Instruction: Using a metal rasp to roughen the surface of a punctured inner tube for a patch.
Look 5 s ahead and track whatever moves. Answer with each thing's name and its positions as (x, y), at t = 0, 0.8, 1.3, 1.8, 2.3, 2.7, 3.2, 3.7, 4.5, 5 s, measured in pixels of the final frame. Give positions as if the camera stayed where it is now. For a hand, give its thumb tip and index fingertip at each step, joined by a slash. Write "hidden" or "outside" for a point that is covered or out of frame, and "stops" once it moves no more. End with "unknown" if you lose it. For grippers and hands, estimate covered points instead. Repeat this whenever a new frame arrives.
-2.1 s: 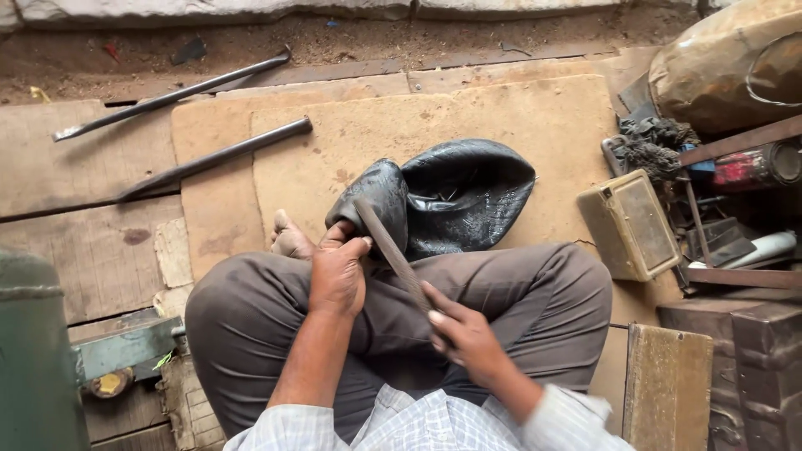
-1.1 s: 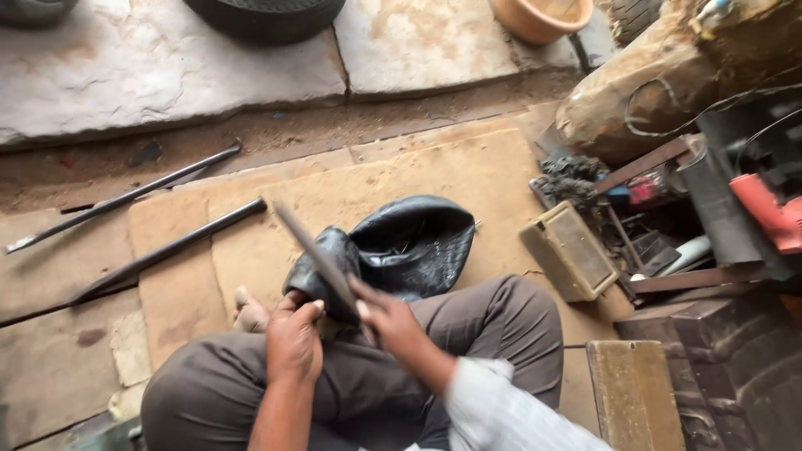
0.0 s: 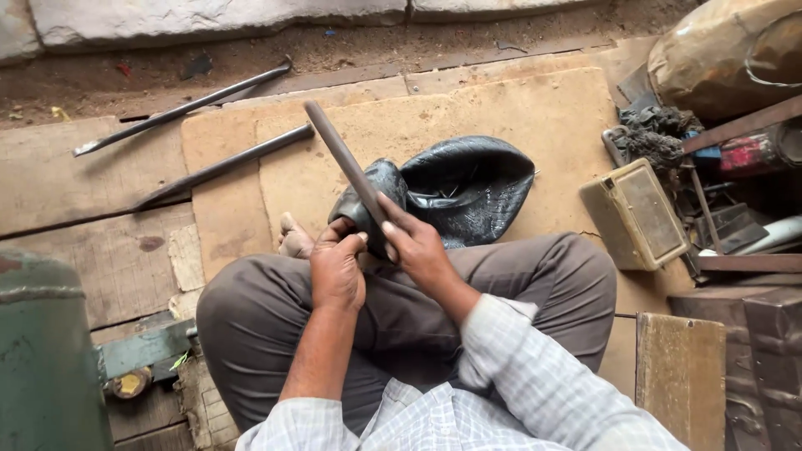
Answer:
flat metal rasp: (348, 169) (404, 259) (384, 219) (369, 169) (353, 166) (391, 242) (407, 271) (399, 234) (388, 234) (412, 220)
left hand: (363, 234)/(358, 216) (368, 233)/(363, 217) (369, 233)/(365, 219) (372, 235)/(367, 220) (374, 238)/(372, 222) (375, 241)/(375, 226) (375, 240)/(373, 220) (374, 240)/(372, 223) (379, 242)/(379, 232) (376, 237)/(364, 213)
right hand: (385, 227)/(379, 198) (438, 305)/(429, 275) (421, 269)/(414, 238) (402, 224)/(395, 195) (388, 232)/(382, 202) (421, 291)/(414, 262) (439, 318)/(430, 289) (434, 285)/(426, 255) (419, 288)/(412, 257) (439, 278)/(430, 287)

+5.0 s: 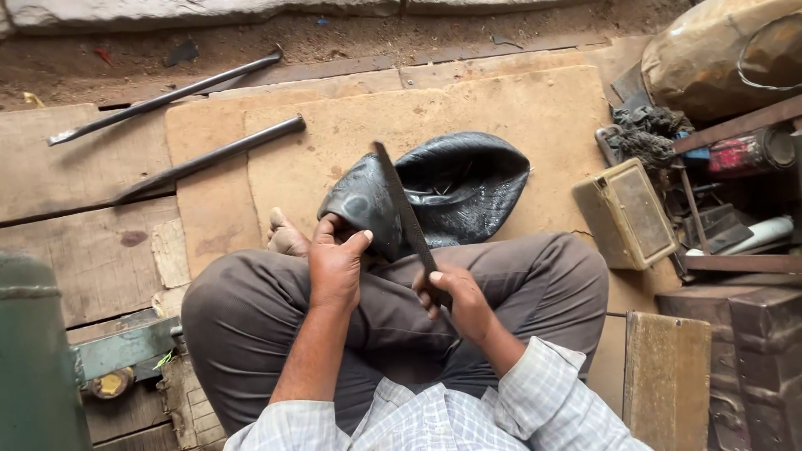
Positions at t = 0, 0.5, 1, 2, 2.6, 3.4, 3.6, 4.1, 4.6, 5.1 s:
flat metal rasp: (406, 215) (404, 267) (381, 217) (345, 162) (350, 167) (398, 251) (371, 215) (395, 254) (400, 263) (393, 233)
left hand: (368, 232)/(357, 207) (368, 232)/(364, 219) (368, 233)/(365, 220) (369, 232)/(367, 223) (364, 231)/(364, 216) stops
right hand: (432, 275)/(422, 284) (437, 314)/(430, 278) (415, 267)/(410, 231) (378, 228)/(374, 191) (378, 226)/(376, 191) (426, 295)/(420, 264) (398, 265)/(394, 230) (422, 300)/(418, 266) (427, 303)/(420, 271) (422, 278)/(416, 244)

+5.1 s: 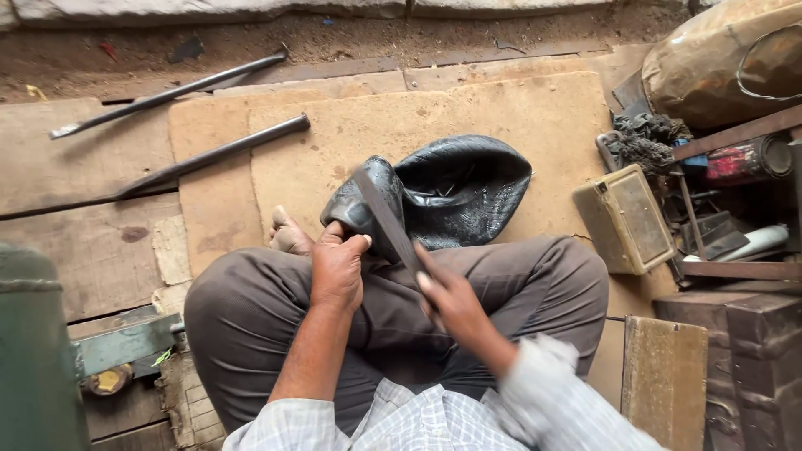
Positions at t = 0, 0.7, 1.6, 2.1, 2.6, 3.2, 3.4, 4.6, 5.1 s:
flat metal rasp: (395, 233) (404, 263) (352, 169) (361, 203) (391, 247) (392, 243) (347, 169) (377, 205) (350, 174)
left hand: (369, 237)/(367, 211) (369, 231)/(368, 218) (374, 236)/(371, 223) (374, 236)/(373, 223) (371, 236)/(372, 222) (371, 236)/(370, 224) (373, 237)/(372, 227) (362, 229)/(354, 212) (362, 232)/(357, 218)
right hand: (424, 279)/(417, 244) (434, 307)/(426, 272) (384, 227)/(381, 190) (394, 254)/(390, 216) (423, 294)/(419, 255) (420, 287)/(416, 250) (383, 226)/(379, 188) (409, 252)/(404, 215) (380, 226)/(376, 188)

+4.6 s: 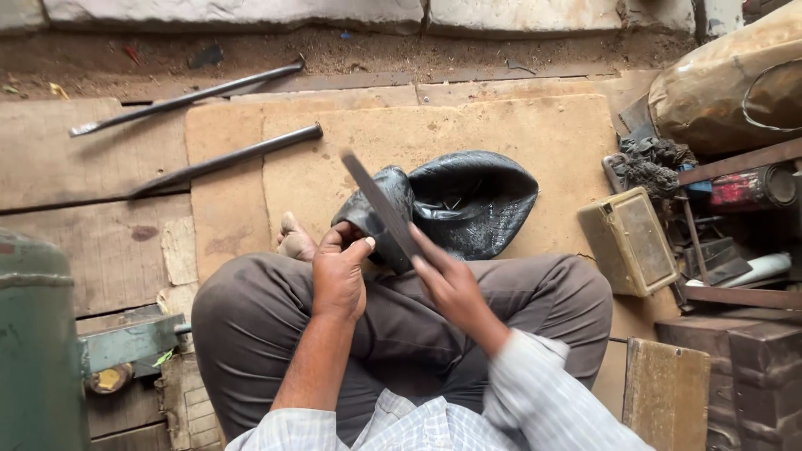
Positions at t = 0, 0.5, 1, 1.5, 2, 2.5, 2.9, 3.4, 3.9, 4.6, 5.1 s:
flat metal rasp: (386, 215) (361, 184) (348, 182) (372, 218) (393, 254) (403, 263) (379, 192) (360, 176) (363, 187) (374, 176) (372, 173)
right hand: (415, 263)/(412, 226) (388, 236)/(386, 199) (380, 237)/(378, 198) (396, 269)/(394, 230) (419, 302)/(417, 265) (431, 312)/(427, 276) (405, 243)/(402, 206) (385, 232)/(385, 194) (390, 238)/(388, 201) (397, 228)/(397, 192) (392, 228)/(391, 193)

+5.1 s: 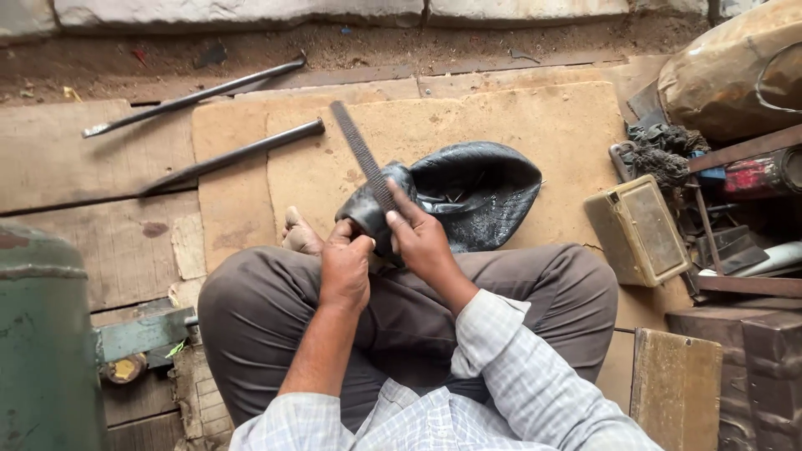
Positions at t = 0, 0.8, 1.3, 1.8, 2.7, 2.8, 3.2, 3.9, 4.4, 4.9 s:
flat metal rasp: (370, 167) (399, 234) (395, 198) (379, 171) (404, 241) (381, 204) (408, 248) (401, 239) (409, 250) (406, 235)
right hand: (391, 221)/(389, 186) (428, 277)/(424, 242) (418, 247)/(417, 211) (398, 224)/(398, 189) (428, 286)/(425, 248) (407, 251)/(406, 214) (433, 294)/(429, 258) (424, 284)/(421, 247) (436, 295)/(432, 260) (437, 279)/(431, 243)

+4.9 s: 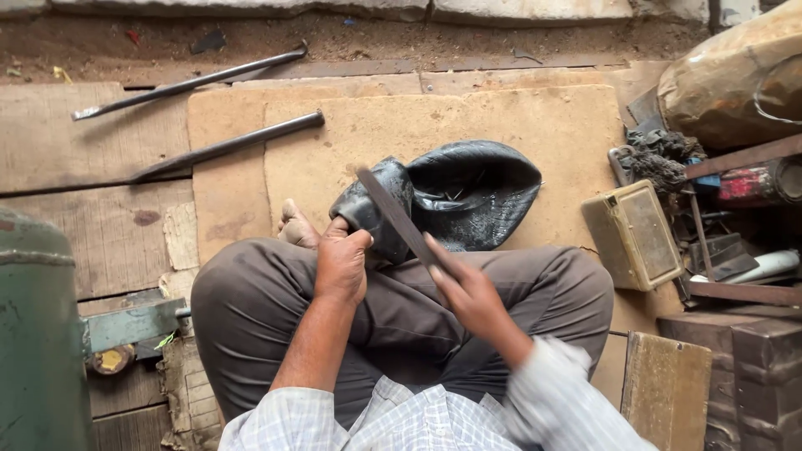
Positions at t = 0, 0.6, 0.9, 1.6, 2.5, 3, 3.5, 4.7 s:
flat metal rasp: (405, 229) (400, 227) (372, 190) (381, 164) (402, 251) (406, 237) (391, 208) (401, 215)
right hand: (434, 274)/(430, 238) (431, 271)/(426, 235) (395, 240)/(394, 203) (400, 213)/(399, 178) (435, 300)/(429, 265) (434, 286)/(430, 249) (419, 255)/(414, 218) (424, 261)/(423, 224)

